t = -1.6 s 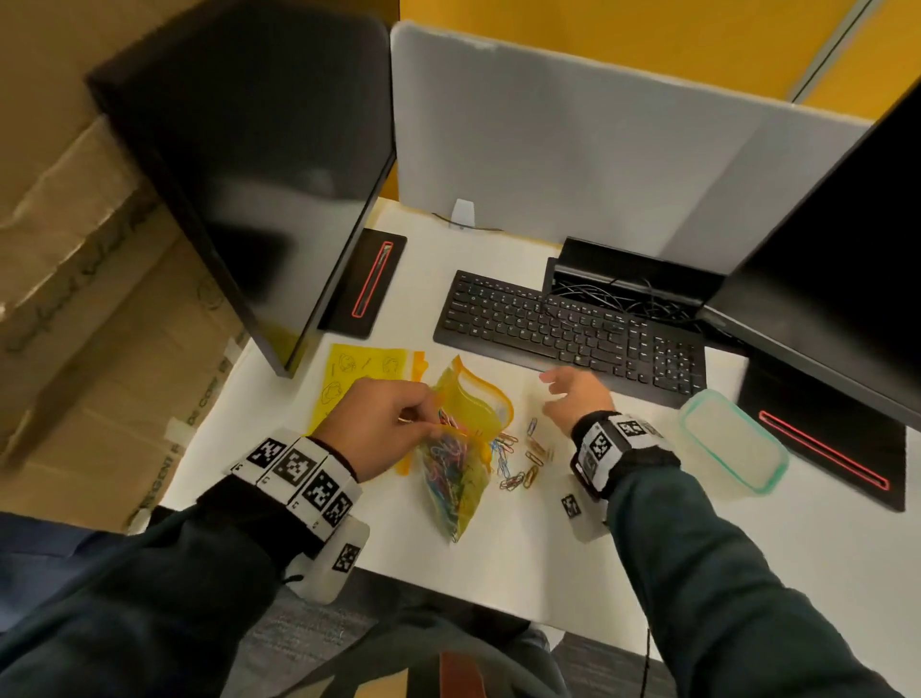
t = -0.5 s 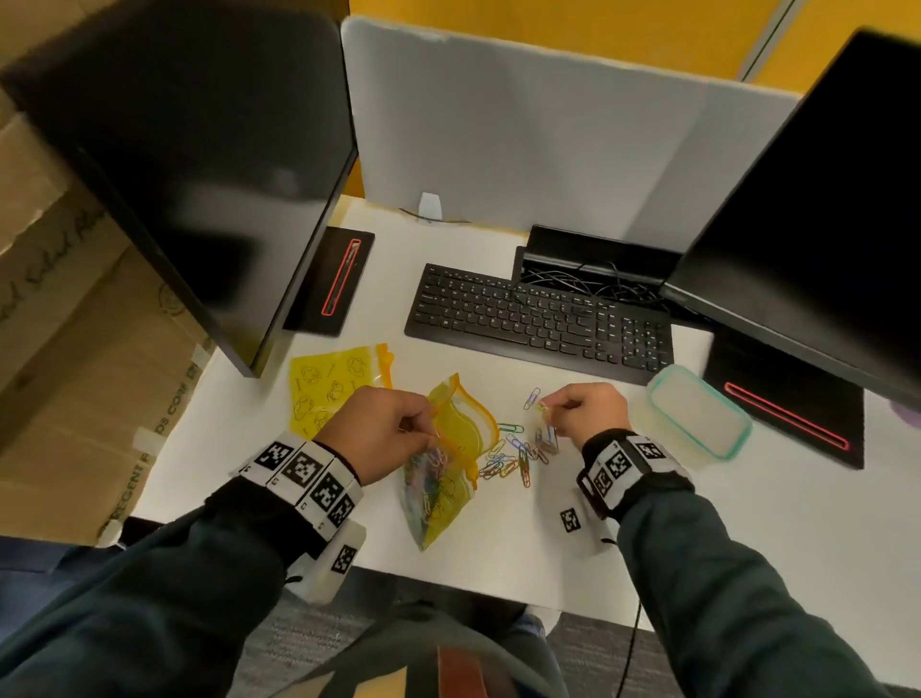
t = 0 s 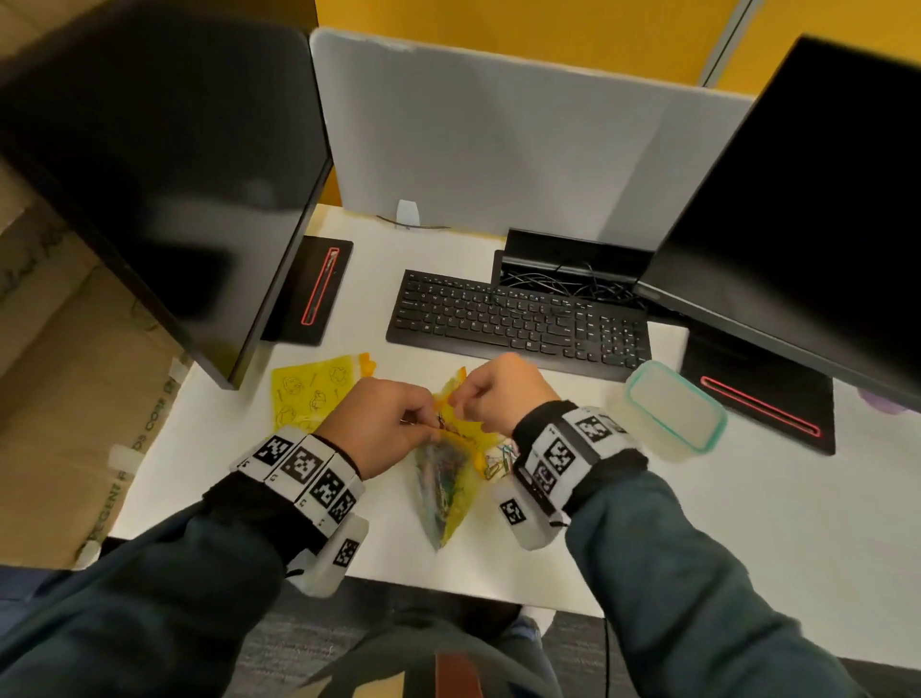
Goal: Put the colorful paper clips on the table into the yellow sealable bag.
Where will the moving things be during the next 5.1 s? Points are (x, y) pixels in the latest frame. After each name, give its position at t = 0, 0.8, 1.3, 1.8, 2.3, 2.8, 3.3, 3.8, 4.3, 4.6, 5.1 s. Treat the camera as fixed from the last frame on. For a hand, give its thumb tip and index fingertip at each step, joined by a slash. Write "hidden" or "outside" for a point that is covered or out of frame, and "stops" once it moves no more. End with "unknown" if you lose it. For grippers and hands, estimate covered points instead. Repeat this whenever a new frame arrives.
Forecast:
translucent yellow zip bag of clips: (446, 468) (389, 461) (422, 454) (431, 453) (426, 460) (417, 446) (406, 441) (413, 441) (418, 443) (434, 451) (408, 439)
colorful paper clips: (499, 459) (508, 454) (512, 451) (495, 468) (488, 463) (487, 459) (470, 448) (466, 458) (485, 451) (485, 451) (473, 452)
left hand: (439, 439)/(436, 439) (368, 447)/(365, 450) (404, 436)/(404, 435) (415, 433)/(416, 435) (421, 430)/(421, 431) (400, 433)/(401, 433) (386, 427)/(387, 425) (395, 430)/(391, 429) (400, 428)/(399, 428) (418, 426)/(420, 425) (384, 426)/(381, 426)
right hand: (468, 409)/(454, 408) (454, 466)/(444, 460) (503, 483)/(525, 424) (515, 454)/(502, 453) (450, 409)/(464, 385) (495, 476)/(501, 455) (469, 482)/(464, 430) (496, 460)/(484, 451) (531, 444)/(515, 433) (441, 411)/(431, 388) (493, 454)/(492, 445)

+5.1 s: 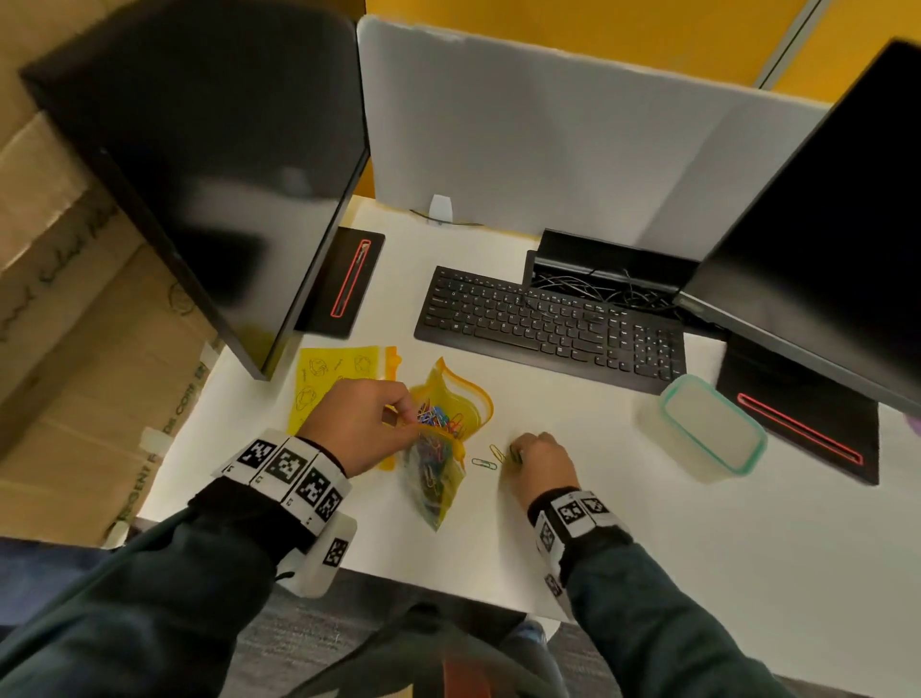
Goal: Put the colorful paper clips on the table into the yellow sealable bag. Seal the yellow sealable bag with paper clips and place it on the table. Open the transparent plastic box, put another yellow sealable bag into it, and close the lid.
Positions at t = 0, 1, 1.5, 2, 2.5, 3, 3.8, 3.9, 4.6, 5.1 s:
translucent yellow zip bag of clips: (440, 443) (430, 447) (424, 448) (432, 449) (460, 448) (528, 450) (534, 430) (536, 426) (563, 377) (548, 369)
transparent plastic box: (705, 433) (705, 433) (705, 433) (705, 433) (705, 433) (705, 433) (705, 433) (705, 433) (705, 433) (653, 446)
clear lid with teal rim: (712, 425) (712, 425) (712, 425) (712, 425) (712, 425) (712, 425) (712, 425) (712, 425) (712, 425) (661, 436)
colorful paper clips: (499, 458) (465, 457) (493, 434) (525, 407) hidden hidden hidden hidden hidden hidden
left hand: (416, 428)/(414, 429) (401, 439)/(402, 437) (396, 439)/(397, 438) (409, 434)/(410, 435) (444, 420)/(442, 418) (531, 440)/(526, 415) (520, 385)/(507, 385) (496, 377)/(485, 379) (509, 369)/(508, 343) (556, 437)/(547, 403)
right hand: (520, 461)/(518, 452) (478, 457)/(474, 452) (479, 460)/(476, 448) (531, 414)/(530, 413) (486, 352)/(492, 378) (552, 437)/(549, 443) (593, 407)/(596, 414) (606, 408)/(609, 413) (648, 362)/(658, 335) (646, 432)/(640, 394)

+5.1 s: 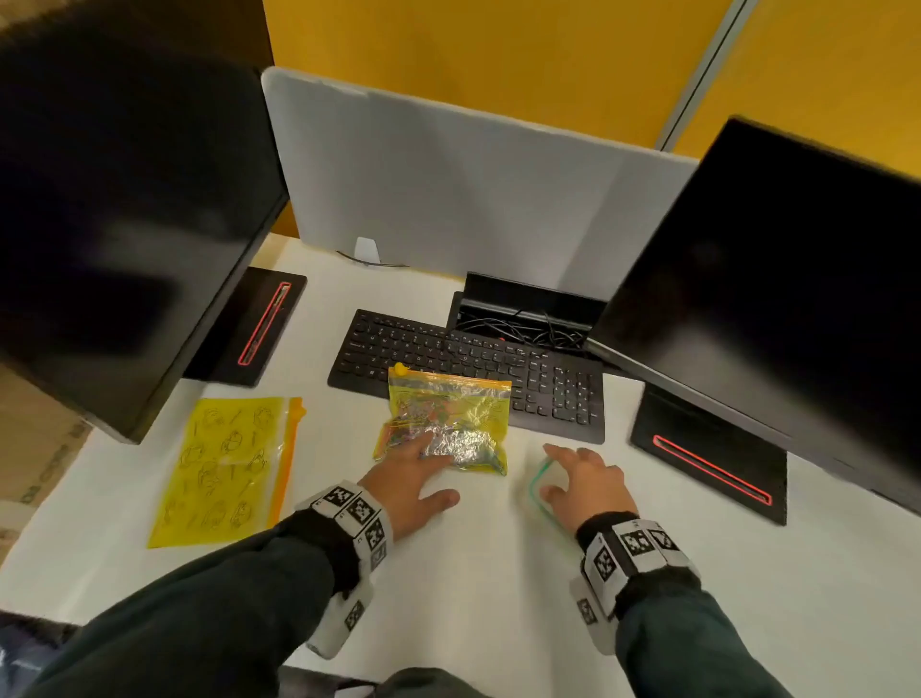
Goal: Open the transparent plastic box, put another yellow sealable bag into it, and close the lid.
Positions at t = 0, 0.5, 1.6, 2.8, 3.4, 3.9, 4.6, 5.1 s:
translucent yellow zip bag of clips: (448, 420) (404, 436) stops
flat yellow printed zip bag: (227, 469) (227, 469) (227, 469) (227, 469) (227, 469) (232, 440) (300, 529) (361, 546)
transparent plastic box: (554, 498) (420, 602) (379, 559) (344, 566) (314, 584) stops
clear lid with teal rim: (557, 489) (419, 594) (384, 548) (354, 551) (395, 455) (509, 526) (480, 562) (480, 562)
left hand: (457, 492)/(454, 454) (426, 603)/(401, 564) (365, 529)/(367, 497) (364, 519)/(361, 481) (296, 434)/(294, 438) (260, 480)/(258, 474) (355, 468)/(344, 466) (377, 492)/(397, 492)
right hand: (550, 483)/(548, 441) (440, 531)/(435, 521) (430, 538)/(453, 535) (387, 543)/(406, 536) (434, 449)/(436, 446) (498, 560)/(489, 528) (309, 535)/(322, 475) (342, 531)/(401, 410)

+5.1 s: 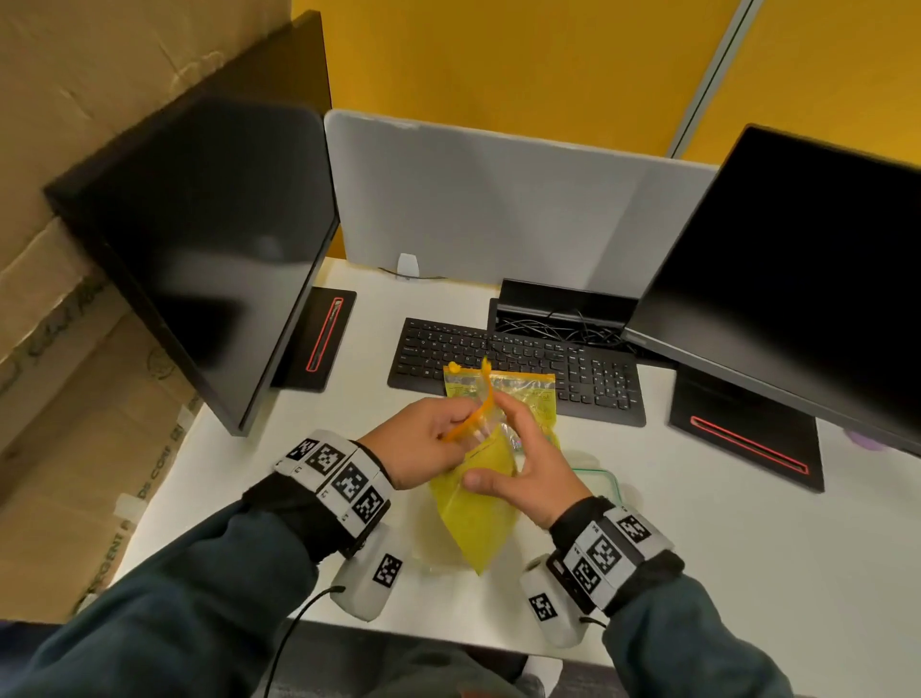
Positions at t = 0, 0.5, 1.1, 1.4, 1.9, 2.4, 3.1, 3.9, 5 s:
flat yellow printed zip bag: (475, 496) (479, 495) (463, 485) (480, 479) (452, 531) (459, 520) (459, 524) (474, 507) (474, 507)
transparent plastic box: (443, 538) (443, 538) (443, 538) (443, 538) (443, 538) (459, 520) (462, 518) (467, 511) (474, 509)
clear lid with teal rim: (594, 488) (594, 488) (594, 488) (594, 488) (594, 488) (562, 495) (525, 465) (475, 497) (466, 485)
left hand: (484, 451)/(500, 451) (488, 432)/(497, 416) (443, 434)/(437, 417) (456, 474)/(438, 444) (477, 507)/(457, 488) (443, 494)/(435, 494) (436, 511)/(445, 504) (442, 518)/(445, 484) (456, 490)/(433, 501)
right hand: (457, 485)/(486, 389) (466, 463)/(470, 410) (494, 461)/(498, 466) (499, 473)/(505, 453) (467, 485)/(459, 497) (556, 510)/(562, 498) (567, 475)/(566, 461) (511, 501)/(515, 489) (506, 498)/(515, 494)

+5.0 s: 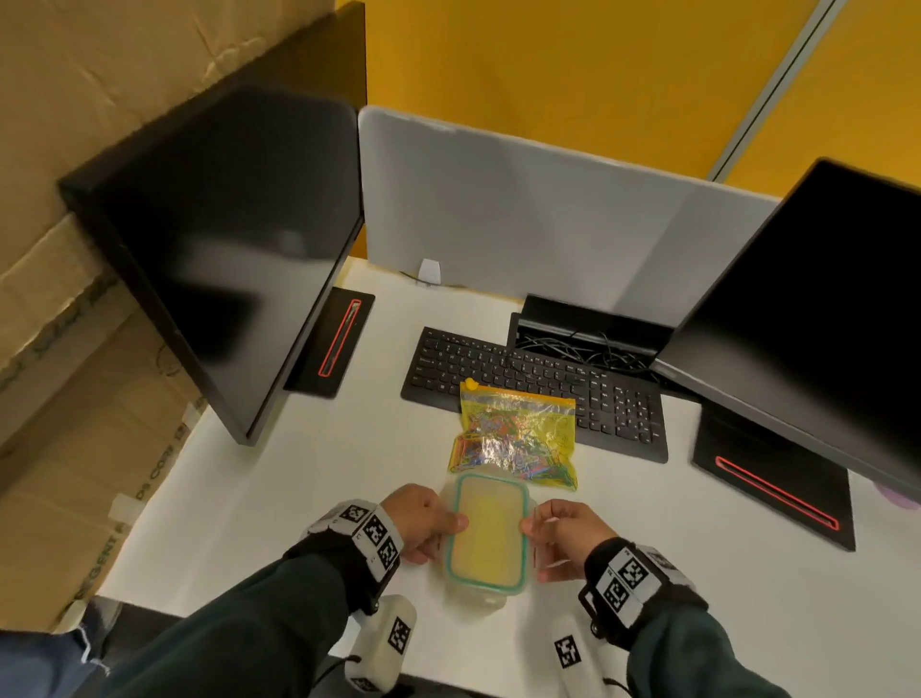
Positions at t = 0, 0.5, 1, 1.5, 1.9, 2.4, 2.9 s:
flat yellow printed zip bag: (486, 538) (476, 524) (473, 529) (472, 535) (484, 535) (509, 543) (629, 486)
transparent plastic box: (485, 541) (476, 525) (474, 529) (472, 536) (490, 537) (515, 546) (629, 492)
clear lid with teal rim: (488, 531) (478, 518) (479, 523) (475, 532) (496, 533) (526, 543) (644, 485)
left hand: (467, 520)/(444, 530) (459, 488)/(449, 484) (453, 490)/(451, 476) (454, 538)/(421, 509) (460, 522)/(447, 487) (486, 513)/(484, 492) (430, 547)/(431, 531)
right hand: (520, 532)/(530, 529) (510, 524)/(514, 468) (500, 538)/(507, 475) (506, 516)/(513, 486) (524, 553)/(520, 487) (514, 590)/(516, 512) (605, 509)/(644, 482)

